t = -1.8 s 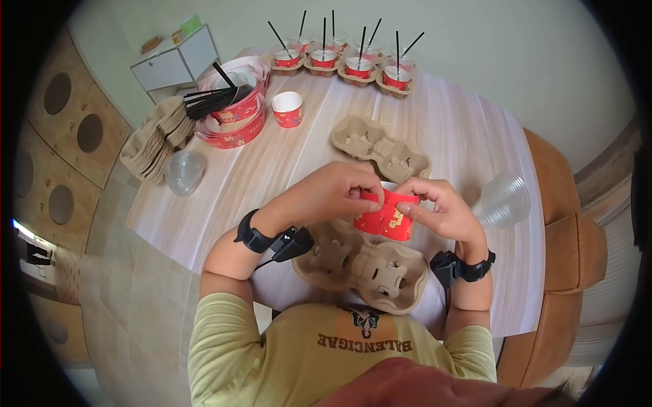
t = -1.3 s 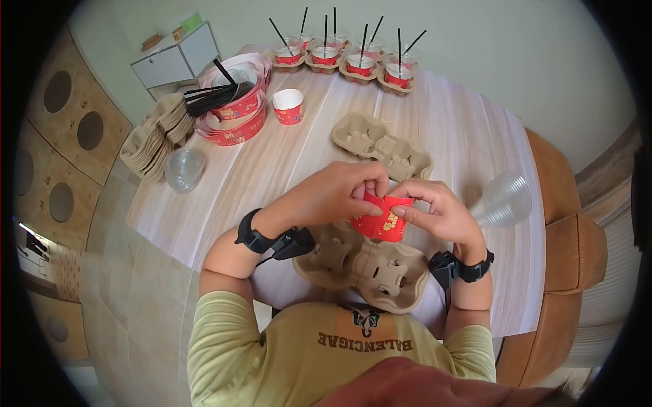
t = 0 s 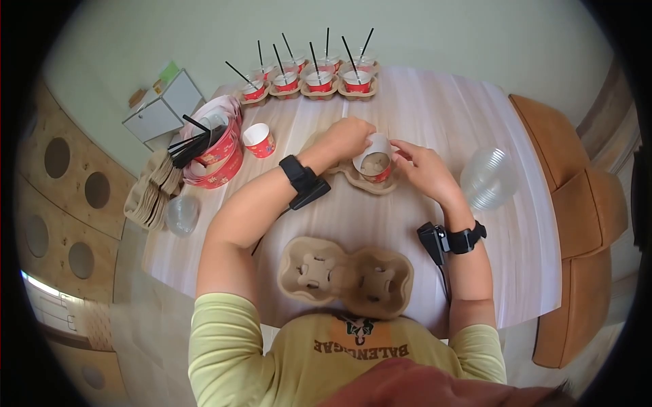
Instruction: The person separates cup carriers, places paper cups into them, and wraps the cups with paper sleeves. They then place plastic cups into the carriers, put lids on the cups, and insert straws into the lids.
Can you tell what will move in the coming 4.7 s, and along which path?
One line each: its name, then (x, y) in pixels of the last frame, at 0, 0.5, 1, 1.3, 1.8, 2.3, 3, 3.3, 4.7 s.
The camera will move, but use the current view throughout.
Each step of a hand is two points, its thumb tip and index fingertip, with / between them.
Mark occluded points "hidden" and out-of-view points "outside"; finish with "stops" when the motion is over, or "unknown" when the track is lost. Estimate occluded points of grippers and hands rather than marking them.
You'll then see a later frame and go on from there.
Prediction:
red paper cup sleeve: (374, 163) (375, 166) (376, 171) (382, 177) (382, 171) (375, 169) (366, 124) stops
brown pulp two-cup carrier: (357, 171) (357, 171) (357, 171) (357, 171) (357, 171) (347, 168) (344, 131) stops
clear plastic cup: hidden hidden hidden hidden hidden hidden hidden (497, 161) (339, 176)
clear plastic cup: hidden hidden hidden hidden hidden hidden hidden (494, 169) (341, 182)
left hand: (370, 142)/(366, 137) (366, 148)/(365, 143) (366, 161)/(370, 145) (378, 195)/(392, 148) (371, 203)/(390, 155) (322, 184)/(331, 156) (323, 152)/(327, 136) (308, 162)/(314, 145) (320, 208)/(326, 200)
right hand: (395, 158)/(393, 144) (391, 163)/(392, 158) (390, 161)/(394, 163) (394, 157)/(396, 152) (392, 160)/(395, 154) (483, 186)/(489, 174) (491, 190)/(491, 190) (504, 173)/(504, 172) (346, 205)/(344, 153)

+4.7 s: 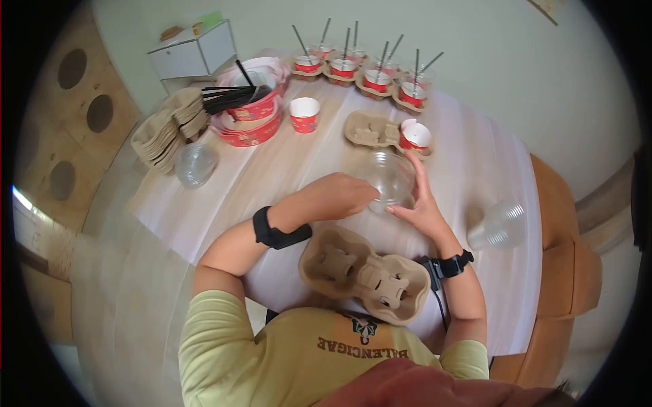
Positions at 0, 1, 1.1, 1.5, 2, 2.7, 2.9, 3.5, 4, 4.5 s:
clear plastic cup: (386, 178) (332, 179) (332, 179) (332, 179) (332, 179) (332, 179) (332, 179) (332, 179) (332, 179) (333, 186)
clear plastic lid: hidden hidden hidden hidden (197, 160) (261, 188) (259, 186) (264, 187) (265, 170) (337, 173)
left hand: (364, 203)/(372, 197) (293, 184)/(296, 166) (250, 167)/(246, 146) (209, 175)/(203, 155) (209, 172)/(209, 170) (264, 215)/(265, 174) (264, 205)/(271, 180) (265, 201)/(273, 165) (260, 186)/(273, 158) (308, 186)/(355, 161)

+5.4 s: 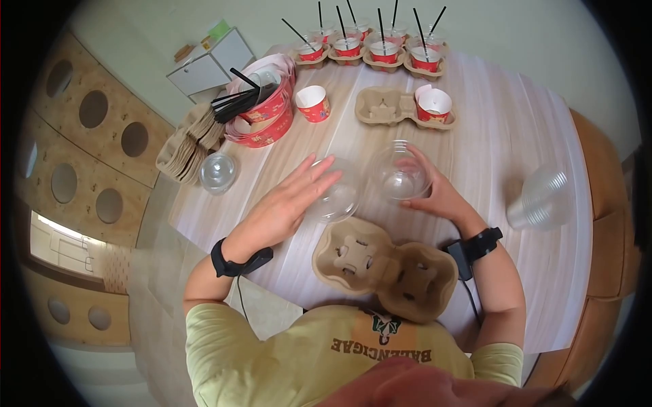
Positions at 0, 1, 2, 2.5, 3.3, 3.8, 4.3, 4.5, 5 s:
clear plastic cup: (332, 191) (340, 180) (327, 165) (326, 161) (322, 138) stops
clear plastic cup: hidden hidden (401, 164) (403, 165) (374, 182) (369, 185) stops
clear plastic lid: (330, 187) (339, 175) (325, 161) (324, 158) (322, 133) stops
left hand: (299, 204)/(340, 174) (341, 229)/(367, 184) (331, 206)/(352, 153) (345, 203)/(360, 144) (347, 167)/(359, 124) (235, 188)/(221, 156) (237, 184)/(229, 163) (238, 185)/(238, 170) (233, 180)/(234, 177)

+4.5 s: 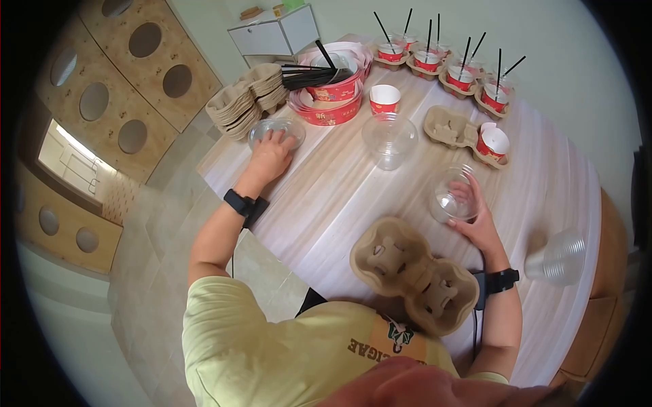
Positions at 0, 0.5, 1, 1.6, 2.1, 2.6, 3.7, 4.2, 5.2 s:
clear plastic cup: (453, 194) (451, 194) (449, 194) (450, 193) (456, 209) (456, 209) (456, 209) (456, 209) (435, 179)
clear plastic lid: (282, 132) (295, 138) (293, 158) (310, 168) (403, 160) (478, 200) (499, 197) (514, 195) (449, 180)
clear plastic lid: (282, 132) (295, 138) (293, 158) (310, 168) (403, 160) (475, 200) (462, 202) (406, 185) (314, 161)
left hand: (288, 155)/(293, 140) (288, 148)/(290, 145) (283, 156)/(281, 153) (291, 152)/(292, 155) (394, 124)/(398, 126) (460, 164)/(464, 157) (447, 253)/(473, 239) (362, 158)/(383, 142) (321, 161)/(324, 150)

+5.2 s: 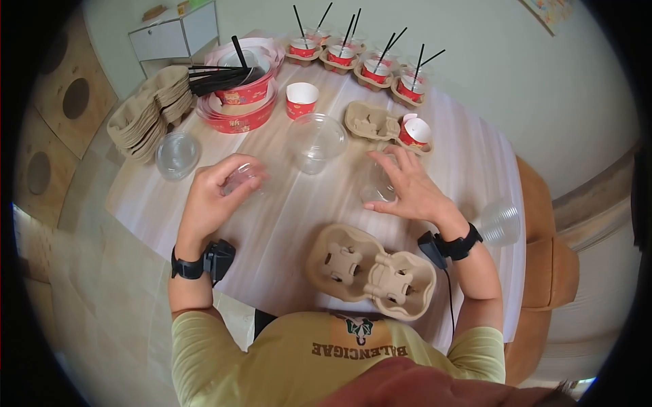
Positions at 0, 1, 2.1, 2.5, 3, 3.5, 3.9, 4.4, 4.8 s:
clear plastic lid: (248, 180) (253, 180) (288, 176) (408, 185) (408, 193) (337, 170) (242, 145) (255, 171) (255, 171)
left hand: (256, 179)/(257, 166) (258, 185)/(262, 171) (291, 171)/(298, 157) (401, 227)/(429, 224) (382, 188)/(383, 171) (292, 142)/(290, 154) (208, 133)/(210, 144) (220, 148)/(209, 138) (313, 169)/(341, 117)
right hand: (370, 207)/(373, 154) (368, 202)/(368, 152) (395, 202)/(405, 137) (442, 194)/(426, 146) (435, 185)/(415, 175) (449, 187)/(433, 179) (440, 189)/(451, 147) (400, 219)/(402, 158) (388, 219)/(394, 155)

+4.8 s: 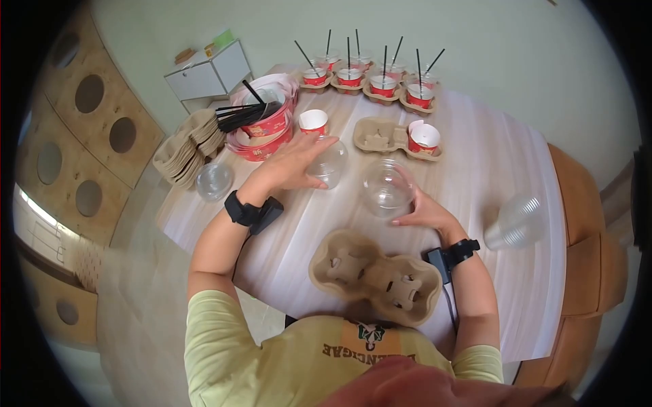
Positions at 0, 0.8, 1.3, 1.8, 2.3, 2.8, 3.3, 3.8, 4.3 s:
red paper cup sleeve: (313, 123) (316, 124) (381, 120) (379, 129) (383, 134) stops
clear plastic cup: (325, 162) (325, 162) (325, 162) (325, 162) (325, 162) (325, 162) (325, 162) (330, 156) (341, 133)
clear plastic lid: (324, 157) (324, 157) (324, 157) (324, 157) (324, 157) (324, 157) (324, 157) (329, 149) (340, 124)
left hand: (317, 184)/(334, 137) (303, 131)/(305, 128) (364, 123)/(366, 120) (363, 133)/(365, 132) (382, 147)/(392, 118) (377, 158)/(394, 125) (383, 155)/(388, 126) (329, 178)/(350, 130) (338, 145)/(361, 109)
right hand: (392, 226)/(394, 164) (389, 225)/(385, 176) stops

